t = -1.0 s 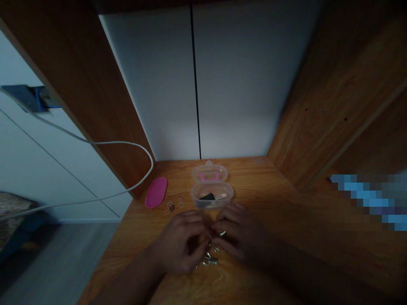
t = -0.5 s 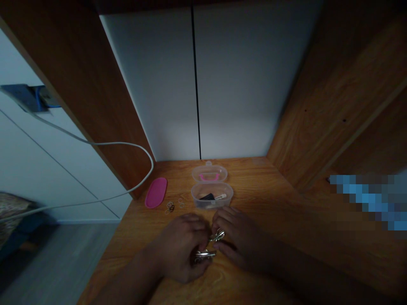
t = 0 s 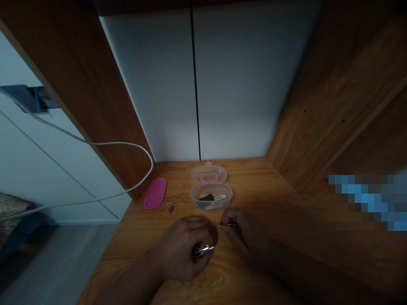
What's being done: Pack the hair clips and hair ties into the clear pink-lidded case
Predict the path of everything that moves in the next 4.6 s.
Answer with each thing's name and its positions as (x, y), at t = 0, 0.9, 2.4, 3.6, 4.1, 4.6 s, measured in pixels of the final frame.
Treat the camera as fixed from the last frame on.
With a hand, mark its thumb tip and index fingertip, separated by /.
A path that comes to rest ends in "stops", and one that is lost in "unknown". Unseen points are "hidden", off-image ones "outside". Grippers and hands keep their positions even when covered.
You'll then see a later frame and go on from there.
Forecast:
silver metal hair clip: (203, 251) (215, 240) (205, 221) (212, 224) (212, 224) (221, 191)
silver metal hair clip: (228, 225) (223, 212) (219, 228) (216, 220) (217, 222) (223, 190)
left hand: (211, 256)/(215, 252) (208, 229)/(210, 220) (209, 217)/(202, 214) (218, 233)/(215, 214) (216, 231)/(213, 209) (191, 202)/(189, 196)
right hand: (224, 227)/(225, 229) (229, 215)/(220, 207) (221, 230)/(220, 215) (219, 222)/(222, 219) (219, 223)/(217, 223) (227, 191)/(224, 189)

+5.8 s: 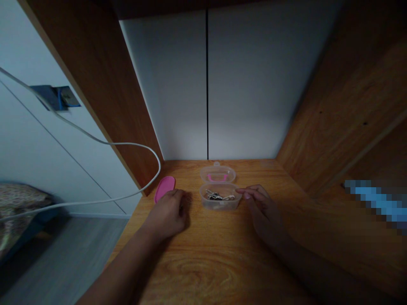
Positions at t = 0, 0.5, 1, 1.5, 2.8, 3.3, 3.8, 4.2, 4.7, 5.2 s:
pink oval insert tray: (165, 187) (167, 187) (202, 192) (226, 187) (220, 193) stops
left hand: (185, 206)/(187, 202) (173, 192)/(167, 183) (197, 209)/(202, 196) (206, 213)/(207, 188) (205, 213)/(206, 190) (205, 211)/(206, 190) (190, 202)/(186, 191) (186, 208)/(187, 205) (188, 206)/(191, 204) (184, 201)/(182, 200)
right hand: (245, 193)/(236, 192) (236, 198)/(233, 192) (236, 208)/(232, 195) (240, 198)/(235, 195) (231, 206)/(230, 186) (235, 211)/(230, 185) (240, 212)/(234, 185) (240, 211)/(236, 183) stops

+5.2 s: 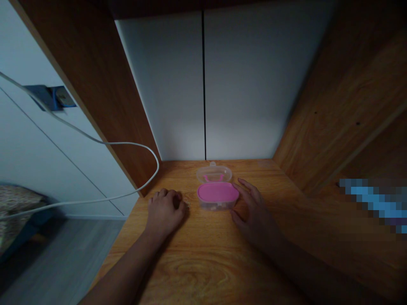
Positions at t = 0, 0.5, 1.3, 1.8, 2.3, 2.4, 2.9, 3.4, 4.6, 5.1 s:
small pale blue hair tie: hidden hidden hidden (187, 197) (220, 227) (223, 229) (221, 225) (222, 227) (220, 231) (222, 225)
left hand: (181, 202)/(179, 201) (184, 203)/(184, 205) (189, 202)/(189, 204) (184, 196)/(187, 200) (212, 226)/(213, 229) (214, 228)/(214, 231) (216, 229)/(223, 224) (215, 229)/(221, 227) (214, 231)/(216, 231) (217, 232)/(222, 225)
right hand: (235, 208)/(233, 185) (235, 207)/(233, 185) (236, 207)/(233, 186) (237, 206)/(233, 187) (225, 229)/(221, 223) (225, 229)/(221, 225) (226, 224)/(223, 223) (225, 226)/(223, 226) (224, 230)/(221, 230) (226, 227)/(223, 224)

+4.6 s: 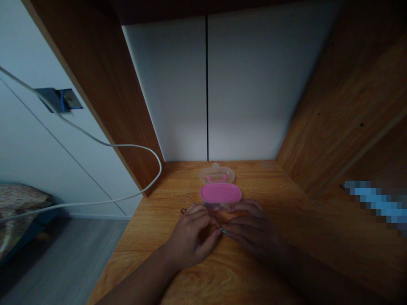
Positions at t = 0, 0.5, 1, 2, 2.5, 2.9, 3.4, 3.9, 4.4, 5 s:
small pale blue hair tie: (223, 231) (226, 226) (226, 227) (225, 225) (225, 227) (226, 226) (229, 214) (237, 194) stops
left hand: (218, 232)/(220, 231) (221, 232)/(226, 226) (220, 230)/(225, 226) (221, 228)/(224, 226) (221, 229)/(223, 227) (221, 226)/(221, 230) (219, 222)/(224, 226) (200, 204)/(204, 204) (201, 206)/(207, 193) (203, 209)/(211, 197)
right hand: (227, 231)/(224, 231) (229, 228)/(226, 224) (229, 229)/(225, 225) (228, 228)/(226, 222) (227, 229)/(224, 226) (229, 228)/(226, 226) (233, 216)/(230, 213) (238, 193)/(236, 193) (237, 196)/(232, 184) (235, 202)/(228, 190)

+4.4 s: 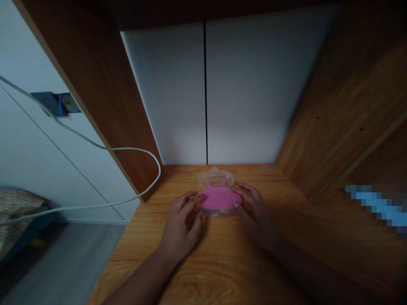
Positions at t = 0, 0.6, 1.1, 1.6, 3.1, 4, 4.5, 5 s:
left hand: (199, 212)/(205, 198) (202, 216)/(210, 202) (202, 216)/(209, 203) (202, 216)/(209, 202) (182, 214)/(183, 214) (187, 204)/(191, 206) (187, 206)/(191, 207) (187, 210)/(186, 214)
right hand: (236, 201)/(231, 189) (235, 208)/(227, 196) (236, 211)/(225, 198) (241, 207)/(232, 199) (242, 207)/(239, 201) stops

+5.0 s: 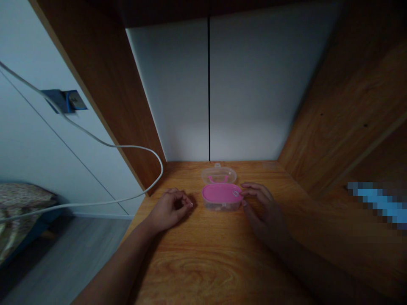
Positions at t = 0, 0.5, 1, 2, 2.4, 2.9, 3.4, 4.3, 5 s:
pink oval insert tray: (223, 194) (223, 194) (223, 194) (223, 194) (223, 194) (223, 194) (232, 205) stops
clear plastic case with hinged lid: (222, 196) (222, 196) (222, 196) (222, 196) (222, 196) (222, 196) (230, 203) stops
small pink hair tie: (191, 205) (189, 205) (194, 207) (226, 230) (229, 224) (237, 197) (235, 202) hidden hidden
left hand: (191, 204)/(190, 207) (189, 204)/(192, 208) (195, 205)/(195, 209) (229, 232)/(227, 235) (219, 220)/(221, 230) (213, 208)/(213, 188) (221, 221)/(220, 196) (199, 210)/(200, 209) (190, 201)/(190, 204)
right hand: (244, 201)/(241, 195) (244, 201)/(241, 196) (243, 211)/(238, 206) (228, 233)/(227, 230) (231, 224)/(230, 222) (238, 199)/(238, 196) (236, 200)/(236, 196) (247, 201)/(241, 196) (247, 201)/(242, 195)

